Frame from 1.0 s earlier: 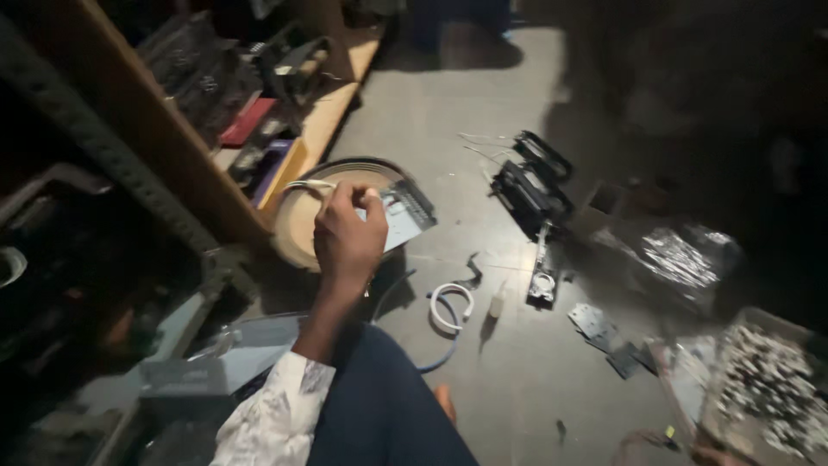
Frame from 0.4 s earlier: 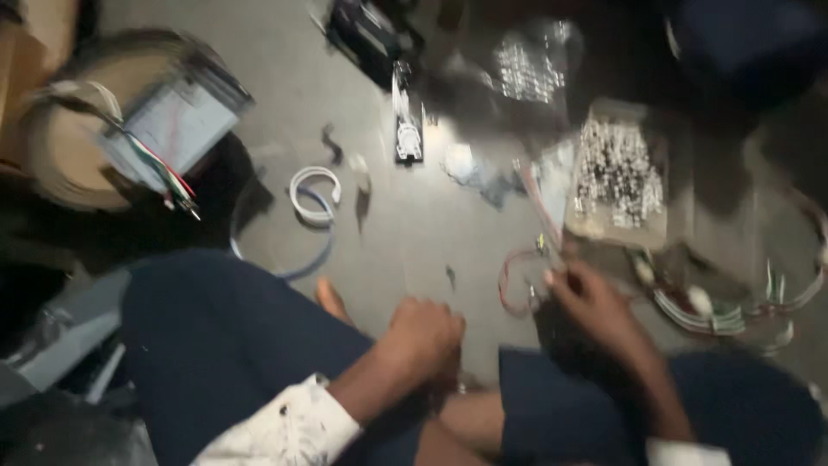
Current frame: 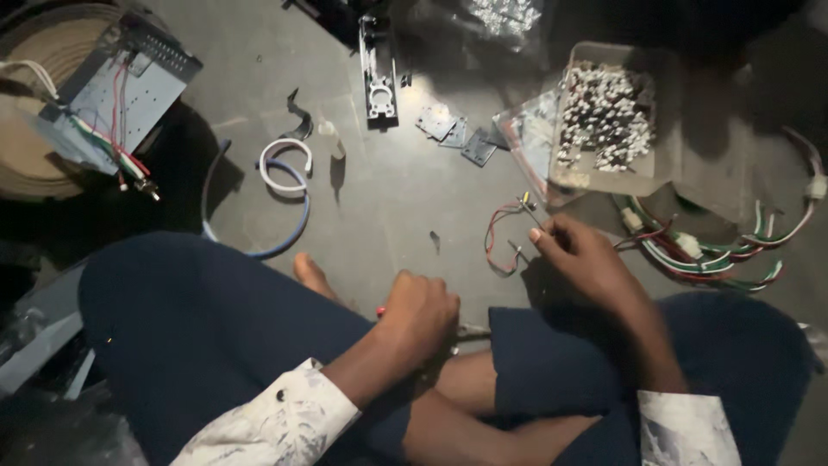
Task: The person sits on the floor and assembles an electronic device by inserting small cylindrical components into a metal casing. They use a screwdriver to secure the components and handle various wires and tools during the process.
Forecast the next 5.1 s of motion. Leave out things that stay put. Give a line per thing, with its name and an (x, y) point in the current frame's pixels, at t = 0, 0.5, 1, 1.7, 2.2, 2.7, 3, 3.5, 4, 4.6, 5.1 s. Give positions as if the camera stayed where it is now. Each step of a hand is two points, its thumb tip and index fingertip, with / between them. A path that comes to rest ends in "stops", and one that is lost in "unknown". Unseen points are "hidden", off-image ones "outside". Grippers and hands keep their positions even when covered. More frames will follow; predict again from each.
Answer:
red-handled pliers: (420, 321) (386, 222) (381, 184) (364, 194) stops
red-handled screwdriver: (549, 233) (550, 229) (491, 258) (543, 238) (541, 244) (530, 233) (533, 234) (527, 225) (522, 222) (561, 254) (561, 254)
small dark scrap piece: (435, 242) (435, 242) (435, 242) (435, 242) (435, 242) (458, 223) hidden hidden hidden hidden hidden
left hand: (445, 320)/(439, 310) (390, 242)/(374, 217) (383, 184)/(365, 173) (470, 309)/(464, 296) (433, 263)/(426, 257) (453, 217)/(456, 222) (475, 240)/(469, 237) (483, 248)/(479, 244) (483, 240)/(477, 237) (478, 256)/(470, 252) (481, 264)/(468, 261)
right hand: (535, 235)/(548, 243) (539, 234)/(553, 242) (493, 269)/(493, 245) (537, 249)/(542, 235) (526, 248)/(534, 237) (524, 254)/(538, 235) (528, 250)/(537, 225) (493, 252)/(499, 243) (504, 237)/(515, 228) (568, 209)/(573, 198) (704, 236)/(734, 199)

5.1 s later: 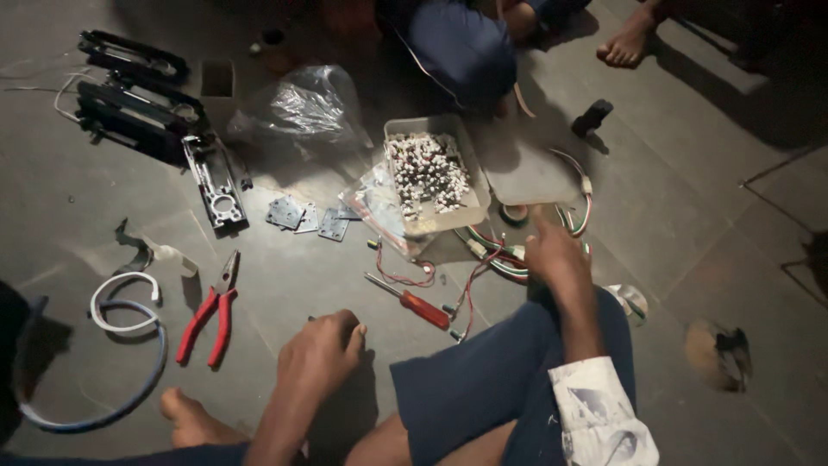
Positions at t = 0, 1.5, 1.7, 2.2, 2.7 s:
small tape roll: (515, 211) (369, 224) (370, 224) (527, 234) (526, 241)
left hand: (361, 330)/(350, 331) (338, 314)/(328, 315) stops
right hand: (528, 242)/(537, 208) (377, 251)/(369, 222) (364, 262)/(363, 242) (520, 249)/(517, 232) (521, 262)/(520, 233)

